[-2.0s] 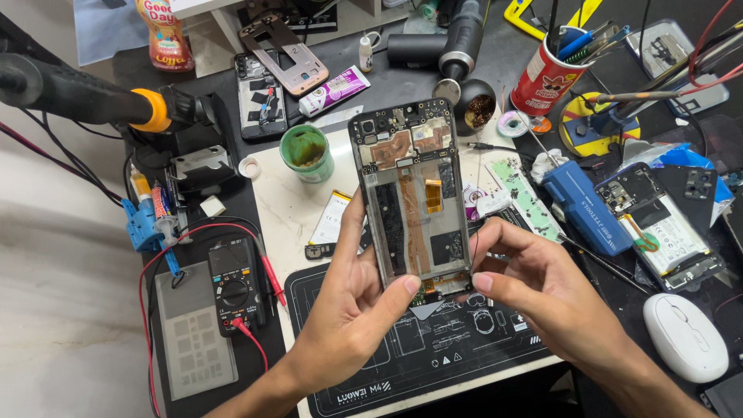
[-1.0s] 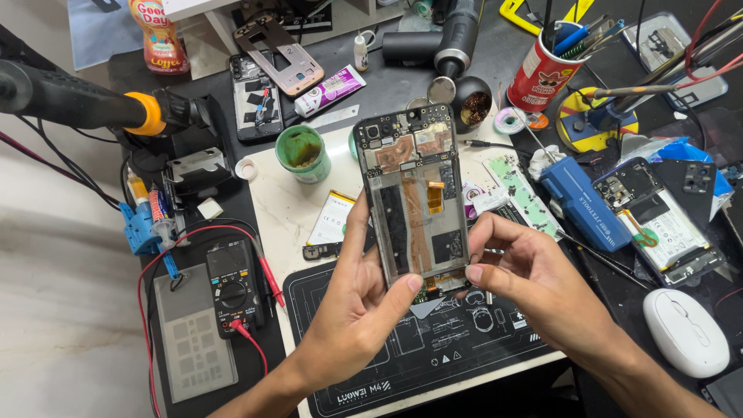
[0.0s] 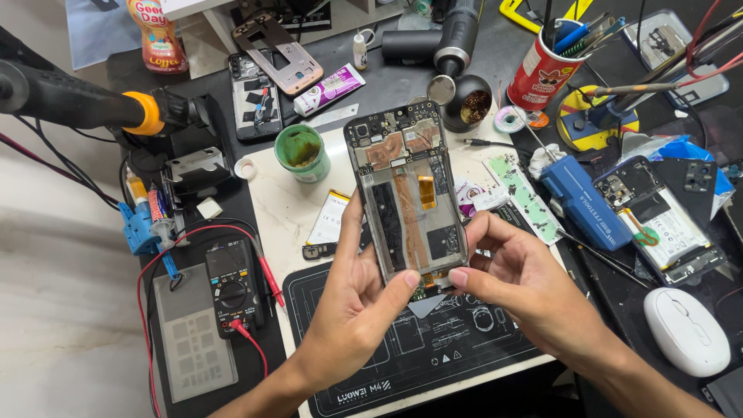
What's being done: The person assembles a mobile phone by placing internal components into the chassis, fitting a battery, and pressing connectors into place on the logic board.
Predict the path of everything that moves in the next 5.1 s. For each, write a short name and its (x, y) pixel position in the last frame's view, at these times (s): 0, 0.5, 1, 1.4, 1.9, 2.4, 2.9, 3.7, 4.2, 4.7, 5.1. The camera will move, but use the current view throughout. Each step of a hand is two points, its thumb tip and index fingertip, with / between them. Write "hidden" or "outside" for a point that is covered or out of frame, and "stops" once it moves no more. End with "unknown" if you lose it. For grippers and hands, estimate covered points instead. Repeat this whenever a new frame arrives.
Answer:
open phone chassis with logic board: (407, 199) (406, 199) (407, 200) (404, 199) (403, 198) (414, 208) stops
left hand: (411, 277)/(362, 180) (411, 277)/(363, 181) (411, 278)/(363, 183) (411, 277)/(363, 181) (412, 277)/(362, 180) (402, 282)/(375, 179) (396, 281)/(390, 182) (397, 284)/(386, 184) (398, 282)/(367, 187) stops
right hand: (456, 277)/(465, 258) (454, 277)/(462, 256) (453, 275)/(462, 256) (457, 266)/(460, 258) (461, 261)/(462, 253) (459, 278)/(459, 275) (452, 289)/(445, 289) (454, 279)/(448, 282) stops

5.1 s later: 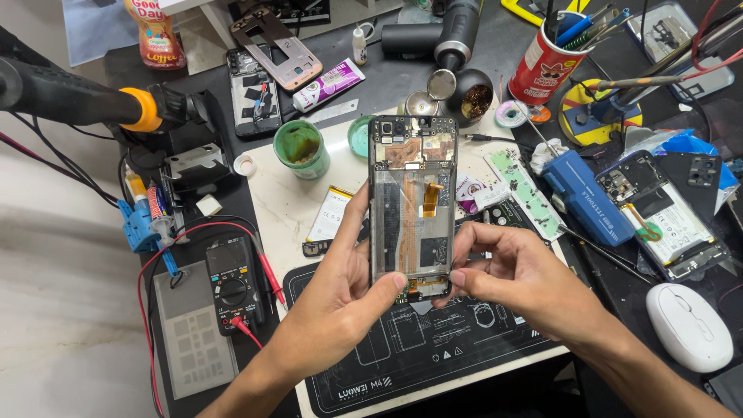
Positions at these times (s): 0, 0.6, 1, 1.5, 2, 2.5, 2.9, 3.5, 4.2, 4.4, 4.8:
open phone chassis with logic board: (412, 208) (419, 212) (419, 215) (414, 210) (414, 210) (414, 210) (340, 165) (338, 159) (354, 159) (355, 152) (368, 163)
small black speaker module: (316, 247) (316, 247) (316, 247) (316, 247) (316, 247) (316, 247) hidden hidden (323, 306) (385, 268) (455, 218)
left hand: (401, 280)/(369, 181) (402, 284)/(391, 184) (402, 282)/(392, 185) (402, 280)/(390, 183) (405, 278)/(384, 182) (402, 276)/(382, 184) (341, 215)/(316, 141) (339, 209)/(316, 134) (347, 212)/(323, 139) (349, 209)/(324, 131) (364, 214)/(340, 140)
right hand: (454, 276)/(455, 278) (456, 283)/(454, 284) (454, 283)/(460, 288) (459, 280)/(454, 282) (456, 271)/(456, 279) (460, 245)/(453, 271) (391, 293)/(389, 274) (329, 270)/(331, 245) (369, 337)/(369, 318) (414, 269)/(411, 246) (451, 229)/(447, 195)

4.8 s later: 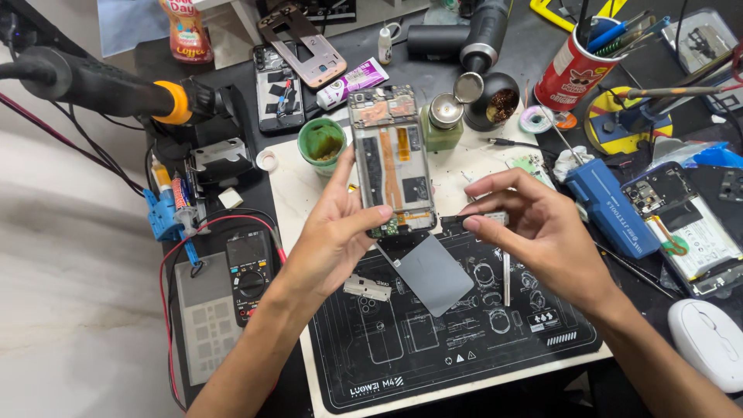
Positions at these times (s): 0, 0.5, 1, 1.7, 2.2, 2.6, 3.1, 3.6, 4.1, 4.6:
open phone chassis with logic board: (392, 161) (415, 179) (418, 180) (426, 191) (420, 188) (423, 194) (426, 204) (424, 196) (423, 195) (423, 202)
small black speaker module: (482, 217) (462, 216) (416, 247) (417, 261) (420, 256) (424, 257) (426, 264) stops
left hand: (387, 211)/(365, 138) (409, 230)/(390, 153) (401, 217)/(392, 152) (403, 242)/(402, 165) (399, 256)/(394, 158) (396, 259)/(403, 166) (393, 264)/(415, 172) (403, 250)/(404, 167) (406, 253)/(397, 165) (407, 266)/(409, 167)
right hand: (473, 230)/(469, 196) (463, 233)/(457, 203) (454, 269)/(447, 242) (448, 284)/(434, 254) (450, 277)/(427, 254) (458, 262)/(473, 247) (457, 271)/(464, 259) (458, 267)/(456, 254) (451, 267)/(439, 257) (458, 265)/(444, 255)

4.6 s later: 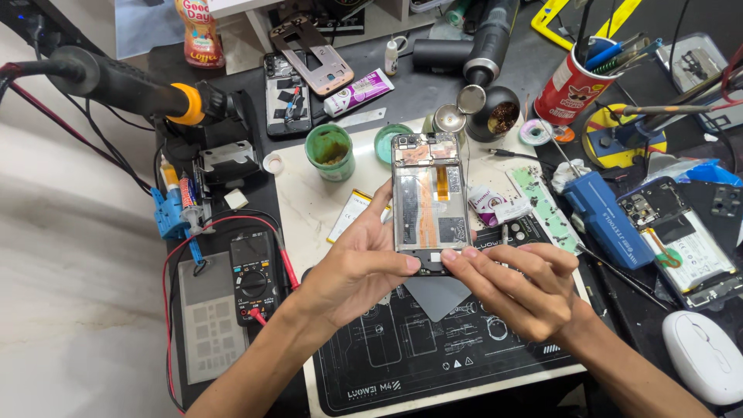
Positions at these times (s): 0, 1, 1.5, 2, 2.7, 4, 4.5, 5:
open phone chassis with logic board: (431, 204) (434, 201) (424, 177) (433, 182) (436, 175) (437, 174) (340, 160) (330, 157)
small black speaker module: (433, 262) (441, 265) (442, 252) (445, 257) (447, 246) (450, 239) (363, 222) (353, 228)
white Oppo battery with yellow edges: (352, 216) (352, 216) (352, 216) (352, 216) (352, 216) (352, 216) (352, 216) (305, 255)
left hand: (414, 266)/(417, 170) (413, 268)/(407, 173) (420, 263)/(392, 158) (432, 267)/(405, 161) (434, 255)/(411, 167) (423, 245)/(429, 185) (325, 161)/(329, 135) (310, 156)/(315, 126)
right hand: (463, 268)/(450, 257) (450, 284)/(488, 233) (464, 255)/(449, 262) (465, 257)/(444, 248) (464, 245)/(448, 243) (469, 234)/(447, 233) (398, 234)/(403, 217) (358, 256)/(388, 201)

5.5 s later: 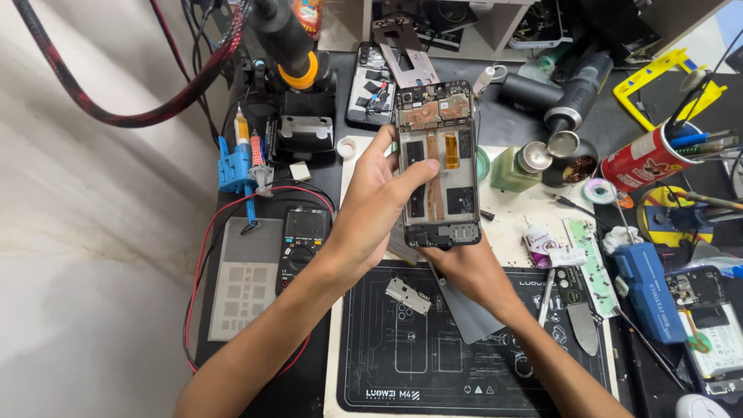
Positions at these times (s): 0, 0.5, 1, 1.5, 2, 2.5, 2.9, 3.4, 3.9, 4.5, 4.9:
open phone chassis with logic board: (439, 165) (452, 191) (492, 221) (511, 234) (508, 230) (508, 233) (513, 231) (517, 237) (514, 240) (516, 247) (514, 238)
small black speaker module: (446, 235) (460, 254) (486, 285) (499, 295) (493, 291) (497, 292) (500, 291) (502, 298) (501, 302) (506, 310) (501, 298)
white Oppo battery with yellow edges: (405, 245) (567, 210) (558, 242) (543, 242) (535, 244) (541, 246) (546, 249) (553, 256) (551, 259) (554, 262) (550, 258)
left hand: (435, 165)/(433, 120) (445, 188)/(443, 146) (476, 219)/(481, 182) (490, 233)/(496, 194) (489, 232)/(496, 193) (490, 237)/(498, 198) (491, 236)/(498, 192) (496, 243)/(507, 199) stops
right hand: (416, 243)/(420, 222) (602, 202)/(573, 195) (554, 253)/(537, 230) (541, 262)/(547, 224) (533, 261)/(544, 228) (532, 267)/(549, 222) (533, 267)/(559, 231) (536, 270)/(559, 241) (533, 266)/(553, 240) (542, 262)/(541, 230) (530, 264)/(541, 229)

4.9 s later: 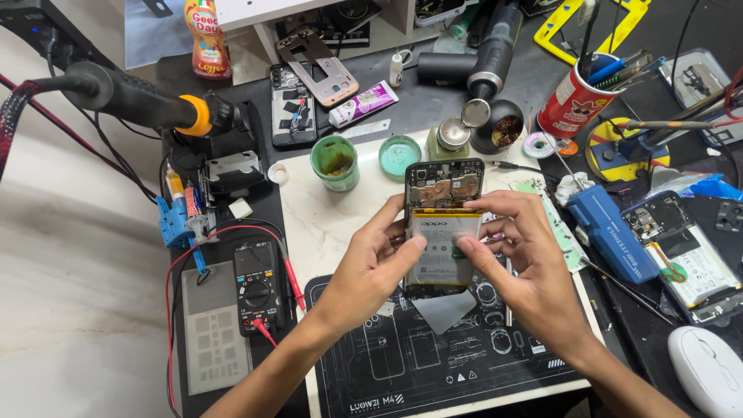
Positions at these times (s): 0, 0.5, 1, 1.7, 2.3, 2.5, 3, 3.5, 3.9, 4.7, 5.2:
open phone chassis with logic board: (442, 226) (443, 232) (440, 227) (442, 229) (452, 240) (453, 242) (424, 218) (424, 218) (432, 227) (439, 233) (445, 244)
small black speaker module: (440, 289) (443, 298) (446, 295) (444, 292) (447, 304) (447, 306) (439, 279) (440, 282) (443, 292) (445, 299) (448, 310)
white Oppo battery with yellow edges: (443, 248) (446, 250) (443, 244) (444, 244) (452, 258) (452, 259) (428, 228) (429, 228) (435, 240) (441, 248) (446, 259)
left hand: (424, 241)/(431, 193) (423, 246)/(428, 193) (420, 237)/(426, 189) (423, 238)/(430, 190) (434, 249)/(443, 207) (435, 252)/(445, 208) (407, 220)/(414, 184) (406, 221)/(413, 184) (416, 229)/(422, 192) (424, 237)/(432, 202) (430, 245)/(437, 208)
right hand: (463, 249)/(468, 211) (468, 256)/(535, 178) (473, 254)/(460, 225) (464, 256)/(470, 238) (480, 247)/(469, 235) (488, 232)/(484, 246) (482, 228)/(508, 155) (475, 253)/(453, 217) (475, 258)/(467, 235) (478, 252)/(475, 250) (485, 243)/(484, 241)

